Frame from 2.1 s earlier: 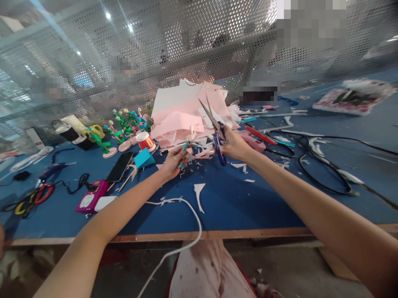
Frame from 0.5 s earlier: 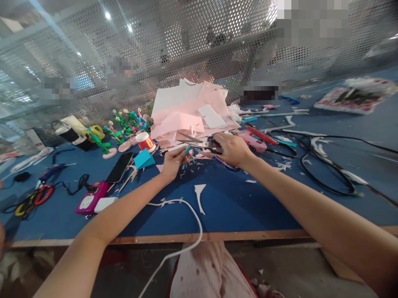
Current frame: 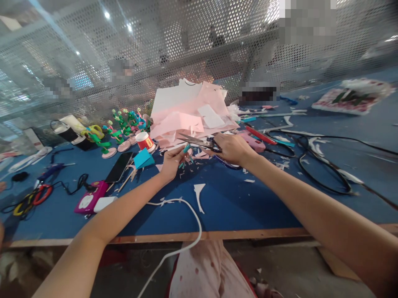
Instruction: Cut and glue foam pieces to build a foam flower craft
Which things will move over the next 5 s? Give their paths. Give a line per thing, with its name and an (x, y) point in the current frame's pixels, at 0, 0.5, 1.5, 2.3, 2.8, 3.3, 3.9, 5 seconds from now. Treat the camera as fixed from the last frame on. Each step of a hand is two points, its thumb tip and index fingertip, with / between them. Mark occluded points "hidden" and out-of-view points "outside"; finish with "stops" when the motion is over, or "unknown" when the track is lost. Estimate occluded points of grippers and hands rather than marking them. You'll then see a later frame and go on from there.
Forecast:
blue-handled scissors: (208, 145) (219, 135) (209, 145) (212, 144) (212, 144) (210, 138) (210, 138) (213, 147)
teal foam square: (144, 159) (144, 159) (144, 159) (144, 159) (146, 156) (161, 125) (173, 105) (181, 111)
small rolled teal foam piece: (187, 149) (184, 146) (165, 122) hidden hidden hidden hidden hidden
thin wooden stick: hidden hidden (174, 138) (181, 171) stops
left hand: (188, 150)/(190, 149) (186, 148)/(189, 147) (168, 125)/(165, 126) (171, 149)/(166, 144) (148, 161)/(134, 150) (157, 121)/(156, 121) (177, 109)/(168, 95) (186, 121)/(181, 99)
right hand: (204, 148)/(213, 146) (214, 137)/(223, 140) (197, 151)/(203, 151) (190, 172)/(198, 162) (209, 150)/(219, 142) (210, 144)/(213, 144) (216, 136)/(216, 156) (203, 145)/(200, 154)

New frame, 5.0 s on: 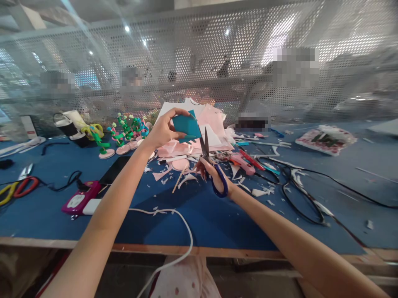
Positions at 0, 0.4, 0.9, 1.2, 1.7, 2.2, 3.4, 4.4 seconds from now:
teal foam square: (187, 127) (189, 129) (192, 132) (192, 133) (193, 133) (195, 132) (191, 133) (187, 131)
left hand: (189, 137)/(188, 117) (190, 139)/(193, 119) (192, 141)/(197, 118) (194, 129)/(196, 119) (194, 130)/(196, 118) (194, 127)/(193, 119) (187, 123)/(183, 115) (188, 127)/(178, 117)

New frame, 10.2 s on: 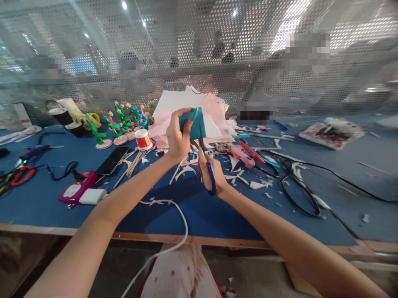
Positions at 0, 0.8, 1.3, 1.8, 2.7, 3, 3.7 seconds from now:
teal foam square: (193, 123) (176, 146) (173, 149) stops
long teal foam strip: hidden (248, 137) (263, 149) (248, 139) (207, 115) (219, 104) (210, 109)
left hand: (190, 118)/(189, 110) (175, 140)/(168, 127) (175, 142)/(168, 138) (180, 137)/(173, 134) (203, 133)/(205, 126) (193, 137)/(195, 127) (180, 136)/(183, 128)
right hand: (197, 155)/(199, 167) (253, 141)/(255, 136) (273, 159)/(273, 157) unknown

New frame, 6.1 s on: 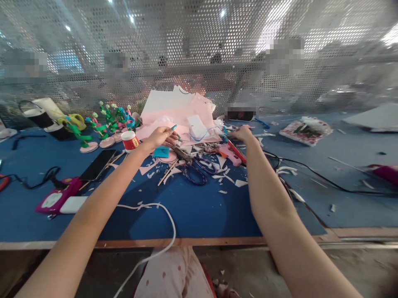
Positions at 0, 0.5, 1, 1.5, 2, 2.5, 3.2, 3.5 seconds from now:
long teal foam strip: (219, 134) (220, 132) (209, 130) (196, 128) (197, 115) (200, 98) (198, 140) (196, 142)
pink foam sheets: (181, 117) (181, 117) (181, 117) (179, 121) (180, 116) (181, 115) (172, 124) (172, 124)
left hand: (176, 129)/(177, 137) (175, 143)/(177, 135) (165, 151)/(176, 130) (169, 138)/(173, 127) (180, 128)/(176, 126) (173, 119)/(178, 116) (185, 149)/(180, 135) (167, 156)/(158, 138)

